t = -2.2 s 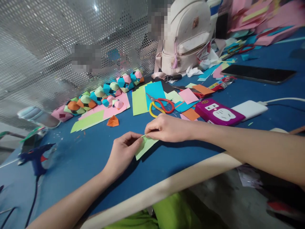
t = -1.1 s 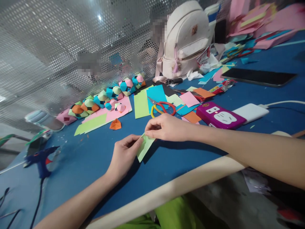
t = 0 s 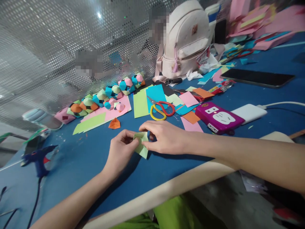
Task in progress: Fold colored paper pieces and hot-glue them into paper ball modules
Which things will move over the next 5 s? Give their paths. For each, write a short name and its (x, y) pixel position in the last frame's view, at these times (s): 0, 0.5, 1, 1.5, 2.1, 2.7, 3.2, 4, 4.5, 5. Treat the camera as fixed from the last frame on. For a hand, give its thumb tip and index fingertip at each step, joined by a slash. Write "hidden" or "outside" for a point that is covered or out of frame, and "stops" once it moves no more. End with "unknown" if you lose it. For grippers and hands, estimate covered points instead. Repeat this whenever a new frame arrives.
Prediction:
light green folded paper piece: (142, 144) (144, 143) (142, 145) (144, 145) (146, 146) (145, 145) (147, 145) (149, 146) (146, 145) (146, 143)
left hand: (140, 140)/(138, 141) (140, 140)/(132, 143) (139, 139)/(132, 142) (139, 140)/(134, 143) (140, 139)/(135, 143) (140, 140)/(134, 143) (142, 139)/(135, 144) (144, 139)/(137, 144) (140, 137)/(134, 144) (140, 137)/(138, 136)
right hand: (145, 140)/(141, 137) (144, 132)/(147, 137) (144, 137)/(140, 141) (137, 132)/(143, 139) (140, 138)/(142, 140) (141, 135)/(142, 139) (142, 135)/(144, 140) (143, 135)/(148, 141) (141, 138)/(146, 141) (142, 136)/(148, 142)

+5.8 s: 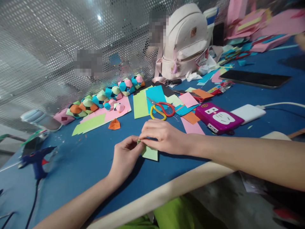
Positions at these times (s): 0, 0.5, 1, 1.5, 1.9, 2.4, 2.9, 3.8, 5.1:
light green folded paper piece: (149, 151) (150, 155) (145, 141) (147, 144) (141, 136) (139, 139) (139, 138) (140, 138) (142, 139)
left hand: (144, 143)/(145, 144) (144, 146)/(146, 149) (140, 136)/(139, 138) (143, 139)/(140, 143) (138, 135)/(136, 138) (139, 138)/(135, 137) (141, 135)/(137, 139) (141, 137)/(138, 140) (144, 137)/(144, 138)
right hand: (141, 140)/(140, 143) (142, 142)/(143, 144) (143, 136)/(143, 137) (143, 137)/(142, 142) (139, 136)/(141, 134) (144, 138)/(138, 131) (143, 140)/(140, 137) (145, 139)/(143, 136) (144, 135)/(146, 135)

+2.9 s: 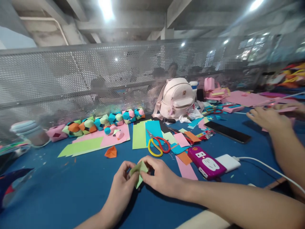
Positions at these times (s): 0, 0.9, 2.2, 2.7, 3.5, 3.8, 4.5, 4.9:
left hand: (141, 169)/(137, 173) (141, 171)/(137, 175) (143, 172)/(142, 173) (144, 175)/(143, 175) (138, 169)/(145, 171) (140, 168)/(146, 170) (139, 167)/(141, 171) (138, 169)/(141, 170)
right hand: (142, 175)/(140, 171) (144, 174)/(143, 171) (144, 170)/(146, 170) (144, 170)/(145, 169) (146, 171)/(143, 175) (145, 171)/(143, 174) (145, 170)/(146, 173) (146, 169)/(146, 173)

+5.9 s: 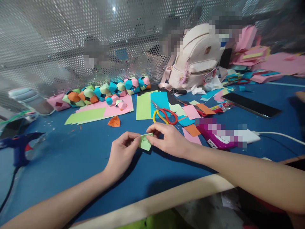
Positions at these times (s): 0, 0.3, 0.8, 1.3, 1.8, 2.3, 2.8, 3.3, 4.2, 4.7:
light green folded paper piece: (145, 142) (146, 144) (146, 141) (148, 145) (146, 142) (143, 141) (143, 142) (141, 143) (141, 144) (138, 142)
left hand: (141, 137)/(141, 141) (143, 138)/(144, 140) (144, 137)/(145, 137) (146, 143)/(144, 146) (146, 142)/(142, 145) (142, 143)/(138, 144) (142, 143)/(138, 145) (140, 144)/(137, 142) (142, 145)/(138, 142) (138, 141)/(134, 138)
right hand: (148, 137)/(148, 137) (149, 134)/(149, 139) (150, 134)/(151, 139) (148, 137)/(152, 143) (149, 141)/(151, 143) (146, 142)/(150, 145) (146, 143)/(152, 147) (145, 143)/(150, 146) (147, 140)/(149, 145) (146, 141)/(150, 145)

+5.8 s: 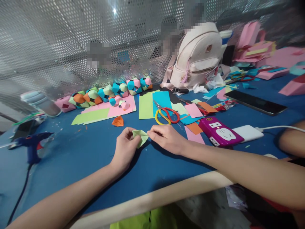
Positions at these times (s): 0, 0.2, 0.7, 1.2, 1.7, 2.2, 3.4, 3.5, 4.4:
light green folded paper piece: (142, 137) (144, 138) (144, 139) (148, 140) (149, 141) (149, 143) (151, 144) (150, 143) (147, 138)
left hand: (141, 137)/(138, 135) (143, 138)/(141, 136) (143, 137)/(142, 137) (147, 135)/(147, 135) (149, 136)/(150, 138) (148, 136)/(149, 141) (152, 141)/(151, 141) (152, 142)/(151, 142) (118, 118)/(115, 115)

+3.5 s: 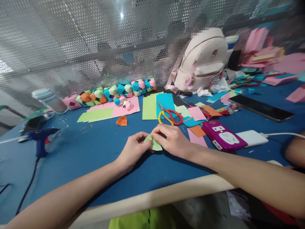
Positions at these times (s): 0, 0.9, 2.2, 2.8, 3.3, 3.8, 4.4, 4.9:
light green folded paper piece: (153, 143) (150, 138) (150, 134) (151, 136) (151, 138) (153, 129) (155, 123) (151, 130)
orange folded paper piece: (122, 121) (123, 122) (145, 129) (145, 135) (147, 141) (145, 134) stops
left hand: (155, 142)/(154, 142) (122, 117)/(119, 114) (149, 134)/(153, 130) (147, 129)/(151, 132) (147, 127)/(150, 137) (144, 124)/(147, 130) (146, 130)/(146, 130) (148, 129)/(151, 129)
right hand: (153, 133)/(154, 139) (153, 133)/(155, 137) (152, 130)/(153, 132) (154, 130)/(155, 134) (152, 132)/(153, 135) (155, 125)/(157, 126) (158, 118)/(161, 120) (152, 127)/(155, 128)

